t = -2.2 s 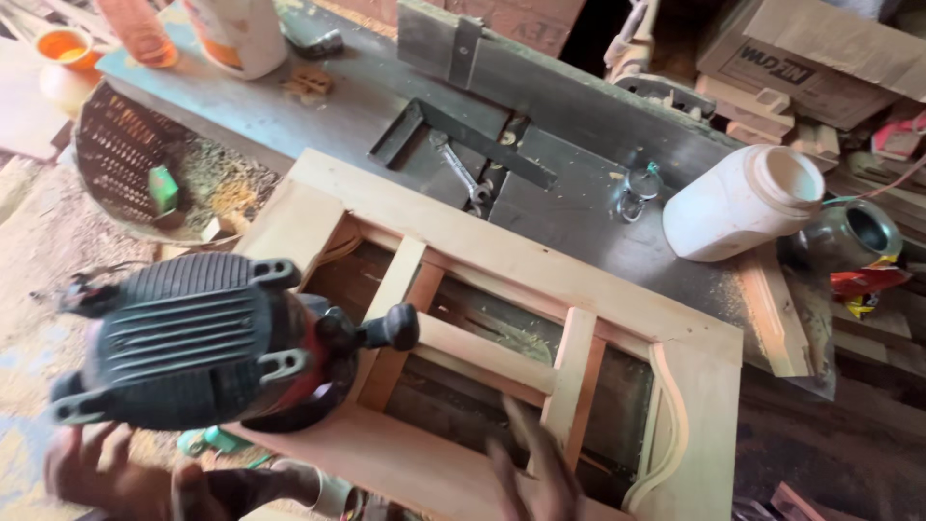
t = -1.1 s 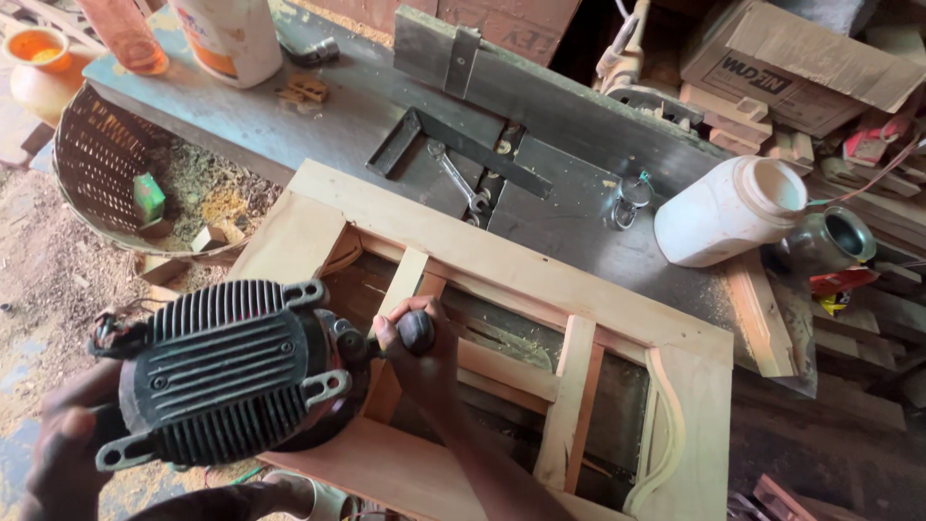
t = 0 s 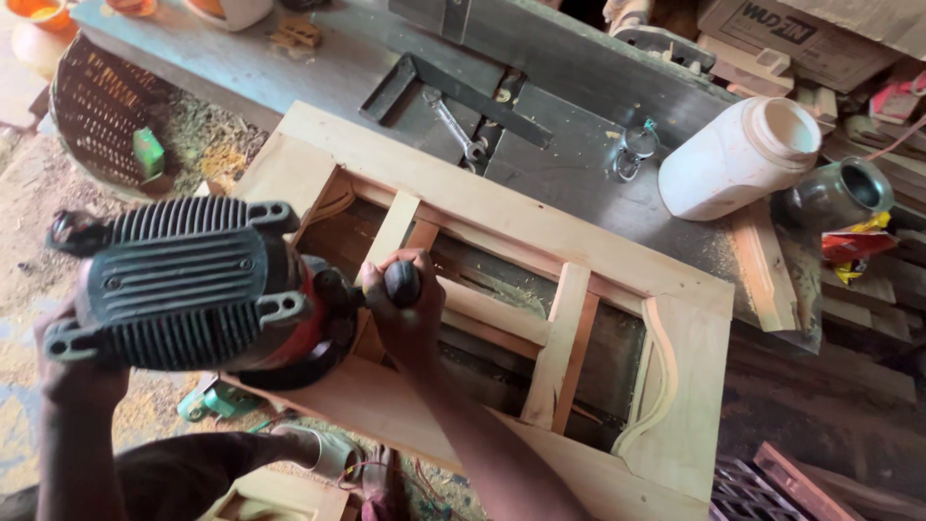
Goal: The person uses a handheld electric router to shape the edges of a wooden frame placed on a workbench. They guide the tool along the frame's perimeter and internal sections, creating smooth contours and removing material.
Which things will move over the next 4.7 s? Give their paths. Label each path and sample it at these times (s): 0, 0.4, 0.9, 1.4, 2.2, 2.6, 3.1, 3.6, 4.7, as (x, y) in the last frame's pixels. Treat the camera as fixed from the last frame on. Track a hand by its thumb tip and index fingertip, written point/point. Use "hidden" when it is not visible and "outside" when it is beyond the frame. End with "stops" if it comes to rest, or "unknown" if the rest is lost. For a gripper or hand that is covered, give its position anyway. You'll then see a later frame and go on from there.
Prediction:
red and black electric router: (217, 297) (232, 314) (203, 305) (224, 296) (171, 312) (163, 328) (163, 336) (192, 316) (169, 344)
left hand: (91, 311)/(116, 293) (104, 353)/(140, 283) (65, 325)/(109, 255) (106, 311)/(141, 255) (73, 325)/(114, 252) (48, 342)/(97, 260) (55, 341)/(105, 268) (170, 326)/(202, 290) (298, 414)/(307, 370)
right hand: (367, 268)/(385, 271) (371, 277)/(387, 279) (355, 250)/(374, 258) (365, 255)/(385, 266) (351, 255)/(370, 264) (354, 250)/(371, 259) (353, 260)/(370, 267) (338, 258)/(353, 264) (355, 446)/(431, 380)

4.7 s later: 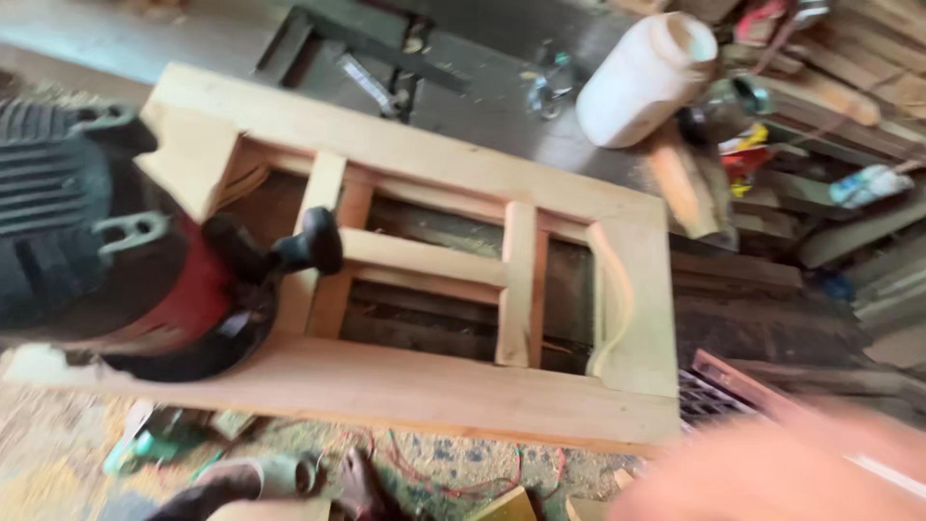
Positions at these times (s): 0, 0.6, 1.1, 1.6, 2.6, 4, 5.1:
red and black electric router: (123, 253) (68, 279) (96, 278) (96, 278) (87, 297) (78, 310) (43, 326)
left hand: (260, 368)/(259, 332) (254, 376)/(252, 339) (239, 384)/(236, 349) (215, 410)/(213, 368) outside outside outside
right hand: (329, 357)/(391, 285) (312, 383)/(368, 307) (325, 398)/(370, 319) (340, 384)/(379, 306) (302, 243)/(308, 247) (288, 225)/(295, 229) (273, 267)/(292, 278)

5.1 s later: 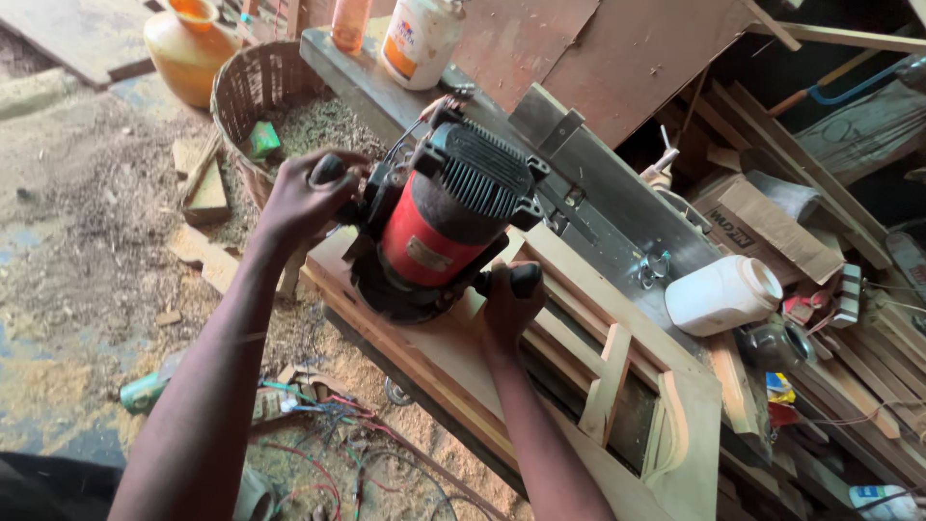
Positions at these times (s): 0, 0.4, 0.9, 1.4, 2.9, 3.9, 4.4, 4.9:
red and black electric router: (446, 220) (445, 229) (439, 228) (448, 221) (452, 217) (457, 207) (464, 204) (470, 198)
left hand: (356, 180)/(366, 165) (369, 175)/(372, 157) (370, 174)/(372, 163) (353, 190)/(333, 199) (370, 184)/(327, 195) (339, 215)/(329, 189) (349, 208)/(343, 187) (357, 209)/(351, 183)
right hand: (500, 262)/(507, 274) (495, 276)/(505, 289) (487, 285)/(497, 298) (500, 259)/(510, 261) (509, 252)/(516, 250) (516, 243)/(521, 243) (515, 240)/(519, 240) (524, 236)/(524, 244)

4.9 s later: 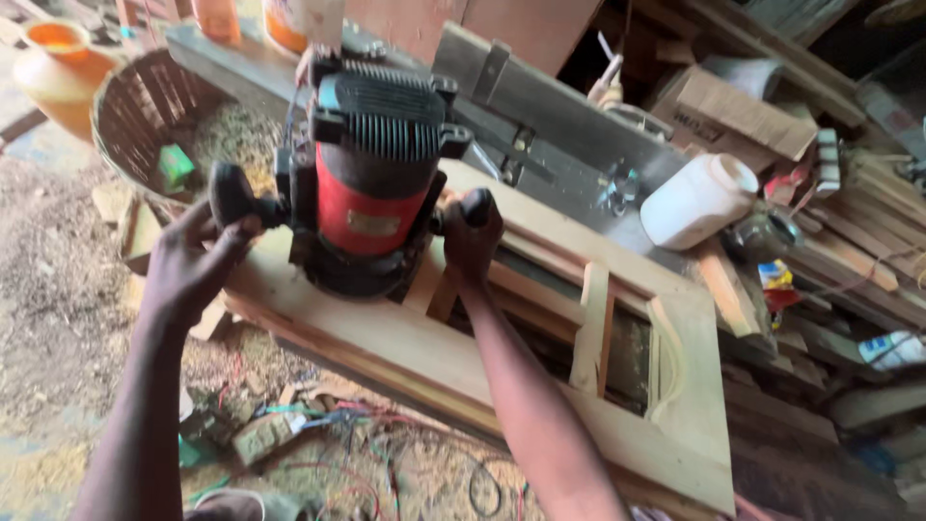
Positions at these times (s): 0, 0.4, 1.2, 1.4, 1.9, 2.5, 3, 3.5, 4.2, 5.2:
red and black electric router: (370, 181) (368, 178) (379, 169) (380, 165) (385, 152) (391, 148) (394, 137) (435, 129) (397, 145) (404, 152)
left hand: (250, 228)/(239, 199) (248, 226)/(233, 196) (258, 228)/(241, 197) (262, 225)/(239, 199) (266, 213)/(241, 187) (279, 203)/(249, 176) (279, 194)/(253, 174) (332, 175)/(301, 144) (287, 184)/(267, 169) (297, 142)/(261, 93)
right hand: (453, 204)/(456, 213) (448, 197)/(452, 208) (451, 182)/(455, 187) (453, 178)/(456, 182) (452, 167)/(454, 173) (456, 160)/(457, 165) (455, 150)/(456, 155) (498, 150)/(500, 150) (473, 155)/(481, 161) (466, 175)/(478, 166)

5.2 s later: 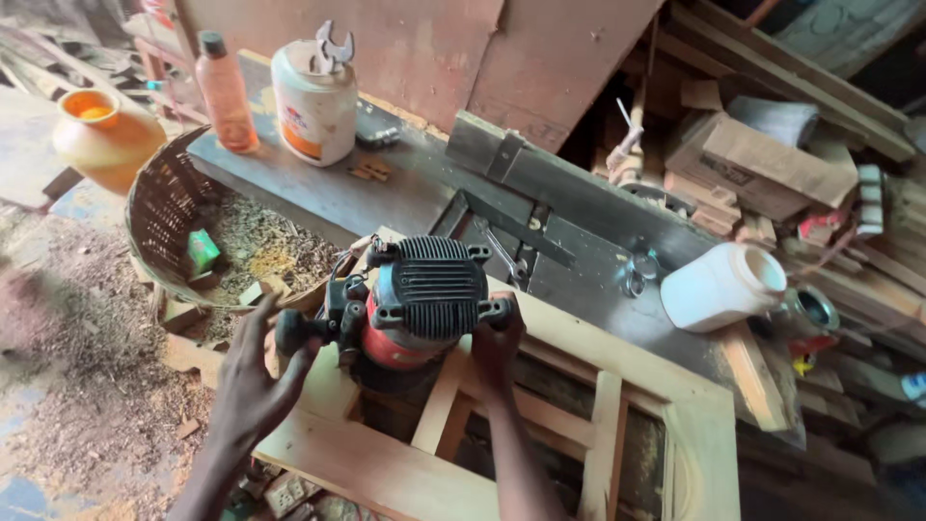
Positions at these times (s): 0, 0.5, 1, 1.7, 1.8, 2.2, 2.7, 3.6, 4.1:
red and black electric router: (412, 316) (414, 313) (407, 328) (413, 333) (412, 331) (411, 336) (407, 345) (398, 356) (396, 366)
left hand: (313, 338)/(280, 295) (311, 320)/(278, 322) (288, 330)/(255, 323) (294, 333)/(270, 320) (296, 326)/(269, 321) (301, 327)/(274, 324) (295, 335)/(269, 330) (289, 345)/(260, 344) (244, 334)/(246, 348)
right hand: (474, 314)/(484, 307) (479, 316)/(484, 306) (487, 320)/(489, 308) (490, 337)/(498, 331) (485, 344)/(495, 340) (483, 357)/(486, 361) (483, 366)/(489, 367) (476, 375)/(483, 374) (483, 375)/(488, 373)

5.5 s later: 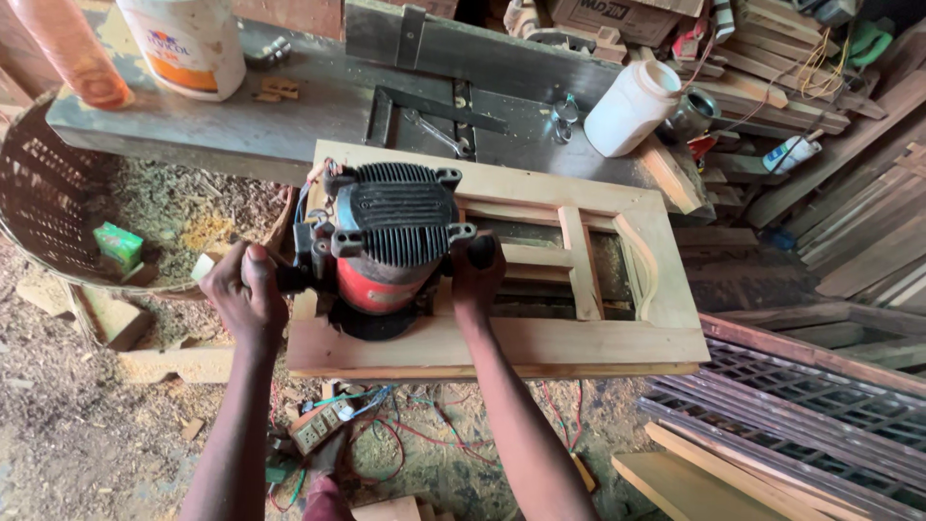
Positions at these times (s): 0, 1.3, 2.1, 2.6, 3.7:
red and black electric router: (385, 249) (390, 208) (393, 194) (397, 190) (381, 177)
left hand: (256, 254)/(269, 280) (268, 198)/(274, 226) (274, 185)/(281, 214) (283, 192)/(277, 202) (257, 186)/(239, 161)
right hand: (459, 240)/(465, 247) (457, 211)/(465, 217) (458, 202)/(465, 205) (465, 200)/(471, 201) (449, 190)/(457, 190)

